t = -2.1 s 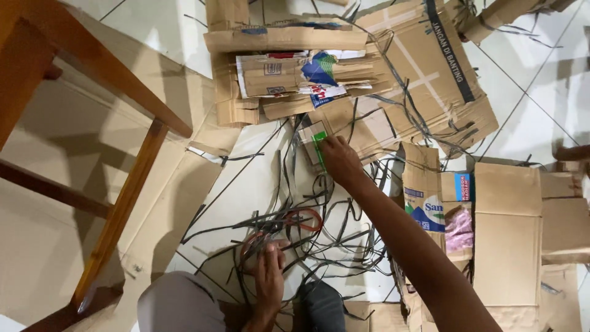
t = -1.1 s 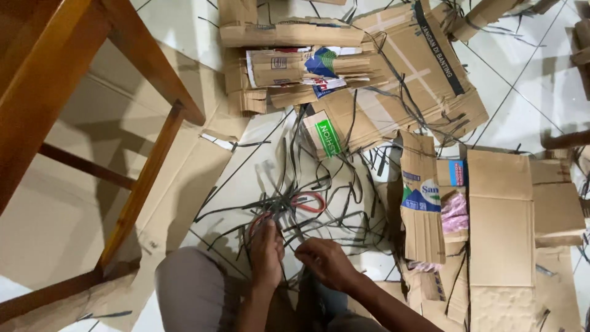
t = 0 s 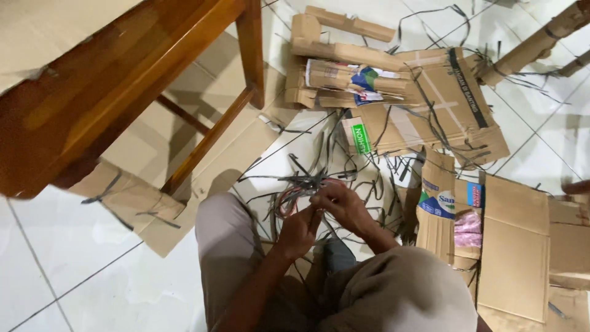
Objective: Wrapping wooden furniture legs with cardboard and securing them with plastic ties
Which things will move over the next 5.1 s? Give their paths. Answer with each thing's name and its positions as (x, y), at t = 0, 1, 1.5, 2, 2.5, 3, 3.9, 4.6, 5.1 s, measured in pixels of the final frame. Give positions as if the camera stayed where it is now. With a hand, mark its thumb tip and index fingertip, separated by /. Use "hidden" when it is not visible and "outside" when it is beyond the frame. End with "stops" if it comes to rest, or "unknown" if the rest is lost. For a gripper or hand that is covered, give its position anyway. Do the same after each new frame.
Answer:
long black plastic tie: (315, 205) (330, 180) (318, 195) (318, 204) (289, 210) (270, 235) (239, 171) (208, 186) (183, 171)
left hand: (320, 212)/(321, 215) (274, 197)/(279, 199) (287, 201)/(283, 200) (318, 210)/(318, 203) (280, 223)/(283, 226) (255, 246)/(258, 243) (182, 223)/(182, 218) (200, 191)/(169, 179) (165, 177)/(155, 159)
right hand: (314, 199)/(315, 202) (391, 147)/(389, 144) (349, 199)/(339, 198) (320, 213)/(317, 212) (305, 218)/(307, 221) (297, 231)/(295, 231) (292, 124)/(289, 123) (235, 164)/(237, 167) (222, 162)/(222, 158)

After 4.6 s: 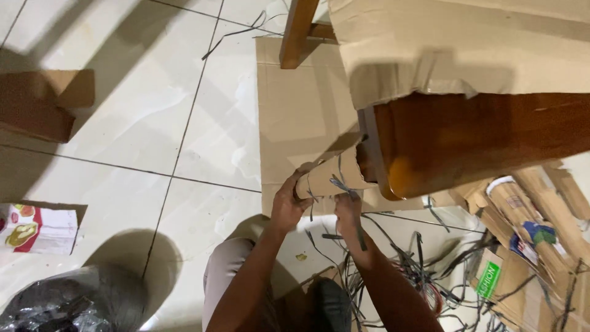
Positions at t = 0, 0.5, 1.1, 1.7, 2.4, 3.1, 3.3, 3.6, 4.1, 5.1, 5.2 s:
long black plastic tie: (318, 196) (306, 166) (298, 181) (313, 214) (313, 217) (316, 213) (314, 210) stops
left hand: (317, 200)/(304, 171) (308, 170)/(308, 148) (289, 170)/(291, 170) (309, 210)/(309, 212) (309, 212)/(309, 212) (314, 211)/(317, 208) (305, 206)/(309, 207) (308, 205)/(310, 212) stops
right hand: (347, 195)/(347, 200) (329, 178)/(331, 175) (336, 184)/(332, 180) (323, 227)/(317, 225) (318, 235)/(317, 237) (319, 210)/(320, 211) (318, 221)/(317, 224) (320, 219)/(318, 224) (317, 209)/(314, 206) (315, 208)/(318, 201) (315, 208)/(315, 200)

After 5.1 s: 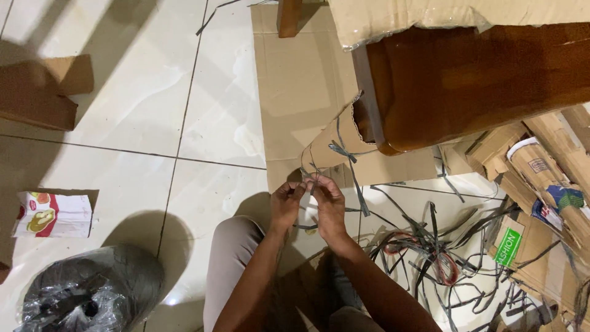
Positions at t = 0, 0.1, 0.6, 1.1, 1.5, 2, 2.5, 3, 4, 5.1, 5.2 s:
left hand: (304, 184)/(305, 191) (303, 185)/(306, 192) (302, 186)/(298, 184) (297, 184)/(297, 196) (288, 170)/(283, 187) (281, 160)/(280, 173) (284, 158)/(280, 179) (281, 159)/(283, 178) (294, 178)/(298, 181) (303, 192)/(303, 183) (305, 192)/(307, 183)
right hand: (308, 184)/(313, 176) (308, 184)/(309, 176) (311, 186)/(306, 179) (312, 185)/(311, 183) (316, 182)/(315, 184) (316, 182)/(306, 187) (327, 182)/(326, 187) (320, 181)/(316, 186) (319, 182)/(312, 190) (311, 188)/(310, 185) (312, 188)/(309, 185)

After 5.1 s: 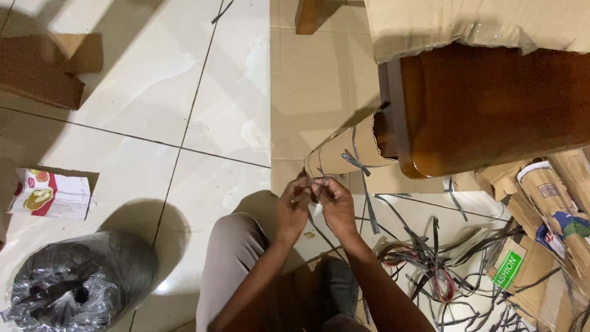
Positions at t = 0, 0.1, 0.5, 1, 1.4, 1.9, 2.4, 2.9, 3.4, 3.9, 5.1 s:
left hand: (305, 189)/(306, 181) (307, 190)/(311, 181) (310, 192)/(312, 183) (303, 192)/(304, 196) (298, 173)/(311, 185) (316, 180)/(317, 185) (316, 179)/(317, 191) (312, 186)/(314, 187) (313, 190)/(315, 182) (313, 190)/(312, 183) (299, 175)/(302, 174)
right hand: (314, 186)/(313, 184) (314, 186)/(312, 183) (318, 190)/(313, 184) (313, 191)/(313, 197) (317, 188)/(316, 191) (317, 189)/(315, 189) (325, 189)/(322, 194) (320, 189)/(319, 192) (321, 186)/(319, 187) (321, 186)/(320, 190) (322, 201)/(318, 200)

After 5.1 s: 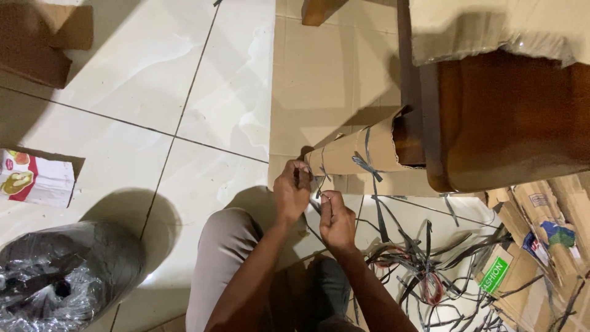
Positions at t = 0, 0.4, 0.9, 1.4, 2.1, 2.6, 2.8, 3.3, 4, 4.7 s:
long black plastic tie: (317, 185) (317, 189) (314, 186) (318, 184) (321, 178) (314, 194) (326, 206) (340, 219) (318, 195) (315, 195)
bunch of black plastic tie scraps: (427, 260) (427, 260) (427, 260) (427, 260) (427, 260) (427, 260) (427, 260) (427, 260) (410, 235) (459, 270)
left hand: (302, 170)/(305, 170) (315, 186)/(315, 191) (313, 180)/(313, 180) (315, 182)/(318, 181) (314, 181)/(319, 179) (309, 183)/(308, 168) (305, 174)/(307, 171) (339, 203)/(339, 202) (344, 224)/(346, 219) (345, 231)/(345, 220)
right hand: (325, 198)/(321, 197) (322, 208)/(316, 205) (317, 207)/(311, 201) (318, 208)/(312, 207) (322, 177)/(324, 177) (335, 199)/(336, 195) (363, 245)/(362, 243) (425, 292)/(427, 291) (431, 252)/(427, 243) (437, 270)/(444, 263)

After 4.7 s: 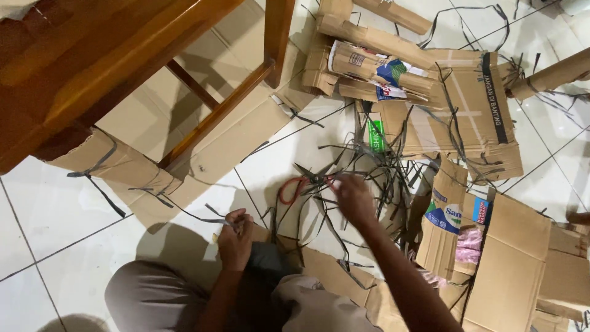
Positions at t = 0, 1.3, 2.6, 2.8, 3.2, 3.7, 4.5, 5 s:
red-handled scissors: (310, 182) (301, 186) (207, 246) (203, 244) (202, 240) (200, 243) (203, 239) (257, 213)
long black plastic tie: (201, 218) (211, 231) (177, 234) (175, 234) (171, 236) (172, 235) (174, 232) (212, 244)
left hand: (250, 222)/(245, 213) (260, 222)/(254, 215) (179, 240)/(180, 240) (179, 240)/(181, 238) (178, 243)/(179, 240) (176, 244)/(178, 238) (176, 242)/(178, 236) (189, 234)/(193, 233)
right hand: (337, 186)/(336, 178) (318, 187)/(318, 185) (205, 263)/(214, 251) (200, 261)/(210, 249) (199, 256)/(209, 245) (195, 259)/(207, 248) (197, 255)/(209, 243) (260, 229)/(268, 216)

